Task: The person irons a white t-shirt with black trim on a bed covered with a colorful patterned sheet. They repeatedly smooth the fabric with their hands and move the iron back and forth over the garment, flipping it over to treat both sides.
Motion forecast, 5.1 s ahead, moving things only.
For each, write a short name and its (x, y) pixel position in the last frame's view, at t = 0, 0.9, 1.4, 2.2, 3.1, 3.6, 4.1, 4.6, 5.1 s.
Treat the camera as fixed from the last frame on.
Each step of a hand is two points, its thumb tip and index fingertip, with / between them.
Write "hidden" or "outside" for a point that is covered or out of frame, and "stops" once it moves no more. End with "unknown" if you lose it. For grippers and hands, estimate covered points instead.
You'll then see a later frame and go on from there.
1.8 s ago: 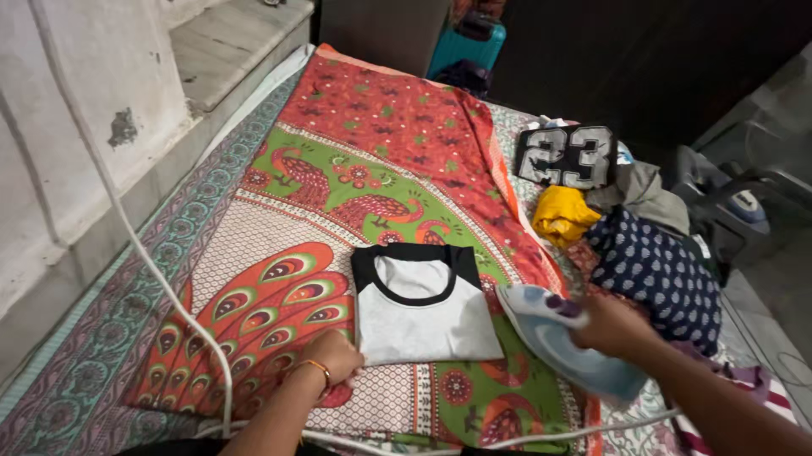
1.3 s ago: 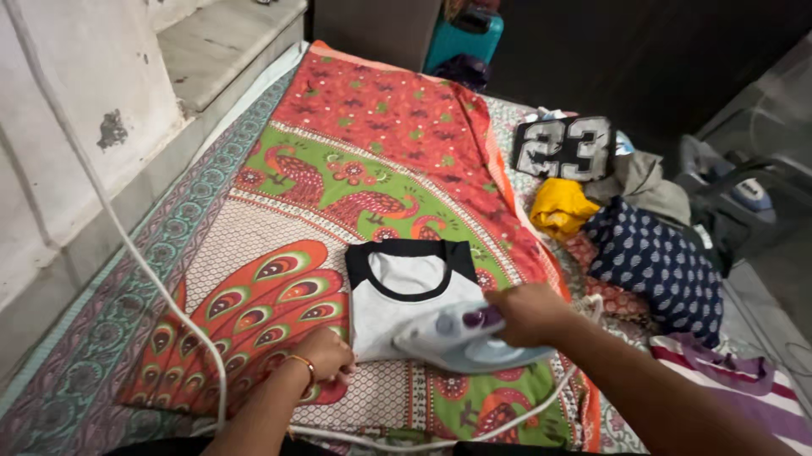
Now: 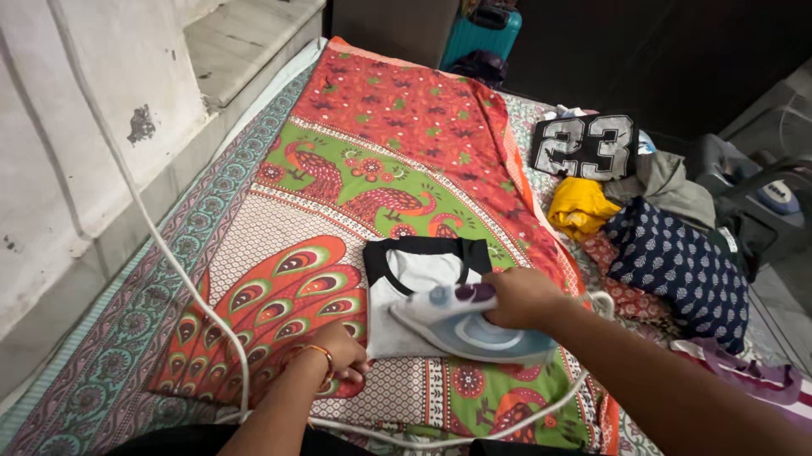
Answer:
white and blue steam iron: (476, 326) (446, 310) (451, 326) (448, 328) (438, 339) (441, 320) (494, 347) (532, 338) (516, 342)
left hand: (362, 359)/(363, 363) (370, 358)/(368, 358) (362, 360)/(363, 361) (334, 300)/(339, 305) (335, 295)/(336, 301) (335, 295)/(339, 309) (368, 312)/(365, 302) (420, 349)/(413, 307) (420, 342)/(407, 302)
right hand: (488, 316)/(486, 295) (455, 298)/(459, 282) (458, 320)/(455, 294) (457, 319)/(456, 298) (456, 330)/(450, 306) (452, 315)/(451, 294) (505, 338)/(505, 320) (545, 333)/(549, 319) (518, 314)/(525, 317)

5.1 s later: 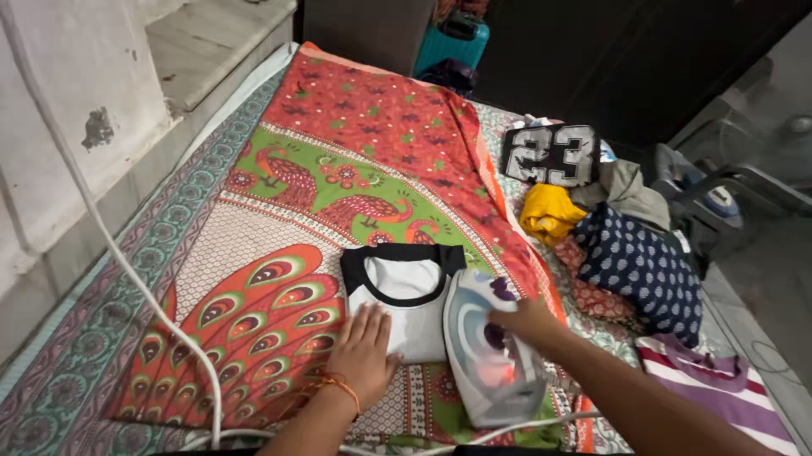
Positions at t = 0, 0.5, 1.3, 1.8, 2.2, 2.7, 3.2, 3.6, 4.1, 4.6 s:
white and blue steam iron: (492, 347) (480, 289) (517, 357) (491, 321) (483, 326) (467, 318) (444, 297) (439, 291) (463, 299) (478, 320)
left hand: (398, 353)/(384, 312) (396, 348)/(382, 309) (377, 341)/(367, 302) (352, 327)/(337, 296) (340, 282)/(329, 275) (354, 274)/(345, 275) (360, 279)/(342, 273) (358, 288)/(344, 273) (357, 289)/(341, 272) (359, 289)/(339, 260)
right hand: (494, 319)/(500, 322) (480, 261)/(493, 276) (529, 355)/(515, 326) (500, 315)/(495, 290) (493, 317)/(487, 295) (482, 311)/(469, 285) (458, 287)/(453, 267) (457, 282)/(462, 273) (474, 287)/(479, 271) (490, 310)/(488, 296)

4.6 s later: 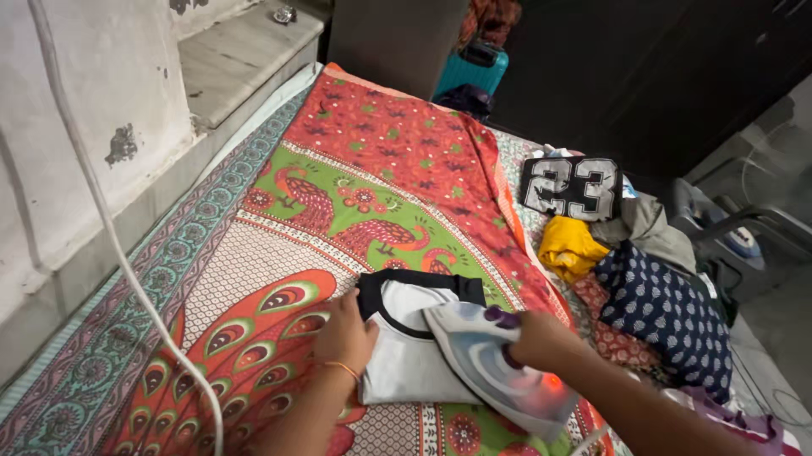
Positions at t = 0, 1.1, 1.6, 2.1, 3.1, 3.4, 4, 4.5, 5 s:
white and blue steam iron: (500, 364) (514, 328) (534, 336) (489, 385) (433, 373) (447, 367) (421, 379) (472, 363) (439, 373)
left hand: (374, 320)/(355, 288) (428, 362)/(418, 322) (417, 365)/(407, 319) (325, 372)/(284, 331) (341, 324)/(322, 300) (341, 324)/(324, 301) (350, 328)/(335, 306) stops
right hand: (513, 353)/(511, 337) (529, 320)/(538, 312) (550, 331)/(550, 312) (525, 384)/(541, 324) (495, 353)/(475, 321) (499, 356)/(486, 321) (467, 371)/(449, 335) (503, 348)/(503, 319) (483, 355)/(475, 325)

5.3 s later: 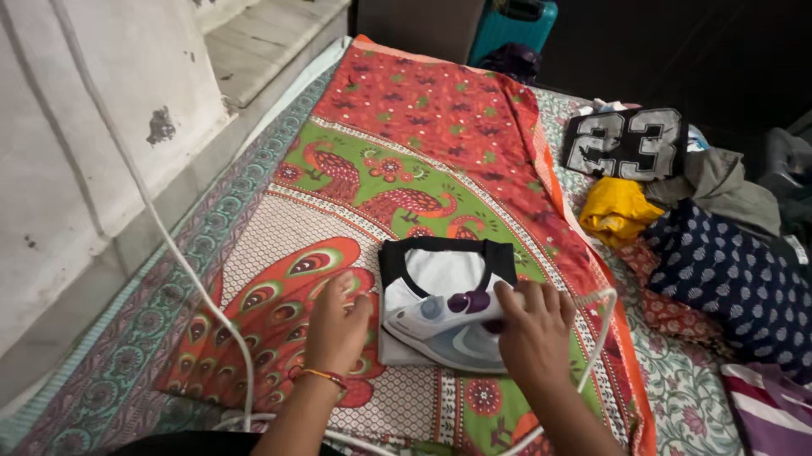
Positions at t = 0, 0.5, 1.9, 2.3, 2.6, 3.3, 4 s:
white and blue steam iron: (464, 329) (434, 351) (528, 339) (584, 306) (550, 358) (551, 273) (536, 316)
left hand: (362, 294)/(347, 274) (343, 285)/(331, 268) (382, 357)/(370, 357) (387, 356)/(371, 352) (390, 355)/(372, 354) (387, 335)/(376, 346) (483, 246)/(477, 240)
right hand: (508, 315)/(498, 288) (438, 334)/(443, 309) (533, 319)/(544, 333) (585, 284)/(593, 296) (548, 338)/(563, 337) (562, 250)/(567, 260) (546, 323)/(557, 298)

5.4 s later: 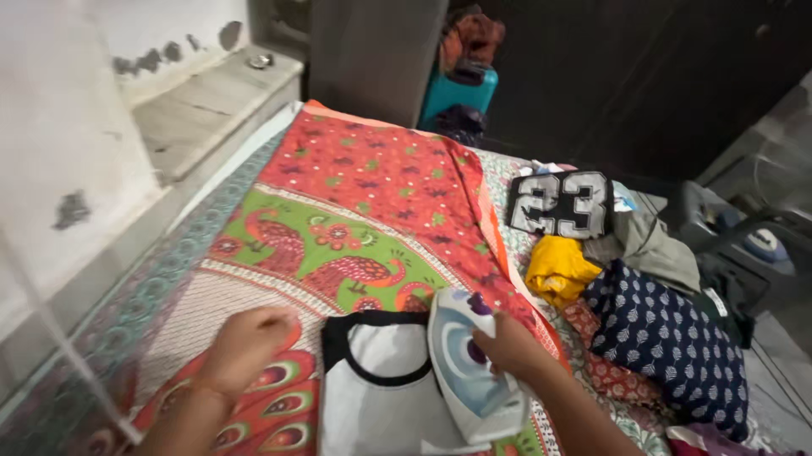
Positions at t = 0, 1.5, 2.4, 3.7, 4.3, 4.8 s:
white and blue steam iron: (475, 362) (363, 393) (440, 354) (479, 377) (474, 381) (429, 389)
left hand: (288, 324)/(294, 327) (304, 302)/(312, 305) (329, 310)/(337, 302) (326, 313)/(333, 305) (341, 319)/(340, 315) (336, 315)/(334, 309)
right hand: (473, 334)/(494, 321) (370, 413)/(398, 373) (453, 345)/(469, 324) (497, 398)/(508, 367) (490, 401)/(505, 373) (450, 396)/(470, 354)

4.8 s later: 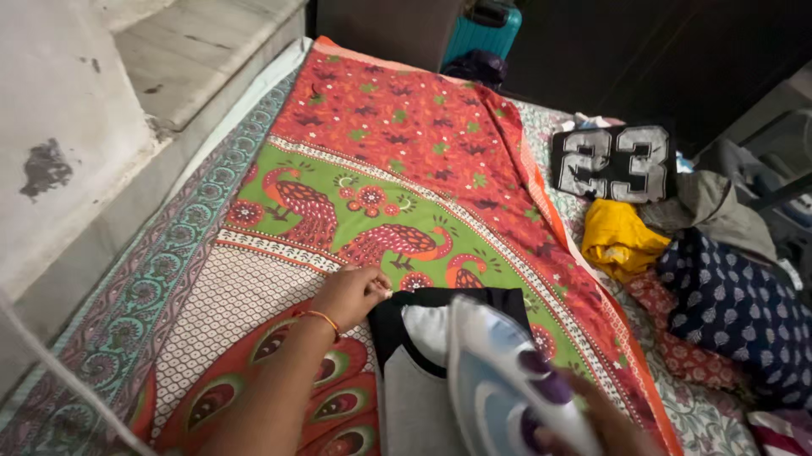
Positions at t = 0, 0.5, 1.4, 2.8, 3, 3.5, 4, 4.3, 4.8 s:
white and blue steam iron: (514, 386) (411, 384) outside (755, 411) (776, 425) (642, 443) (430, 356) (434, 351) (492, 439)
white t-shirt with black trim: (429, 377) (429, 377) (429, 377) (526, 245) (549, 341) (501, 422) stops
left hand: (386, 296)/(382, 288) (353, 273)/(353, 269) (312, 361)/(301, 369) (506, 235)/(482, 224) (512, 379)/(508, 352) (349, 414)/(345, 404) (344, 373)/(342, 359) (339, 367)/(336, 360) (381, 398)/(369, 378)
right hand: (543, 396)/(560, 346) (410, 380)/(432, 341) outside (793, 411)/(769, 400) outside/(794, 408) (660, 449)/(653, 403) (425, 332)/(432, 304) (427, 320)/(436, 299) (491, 412)/(504, 372)

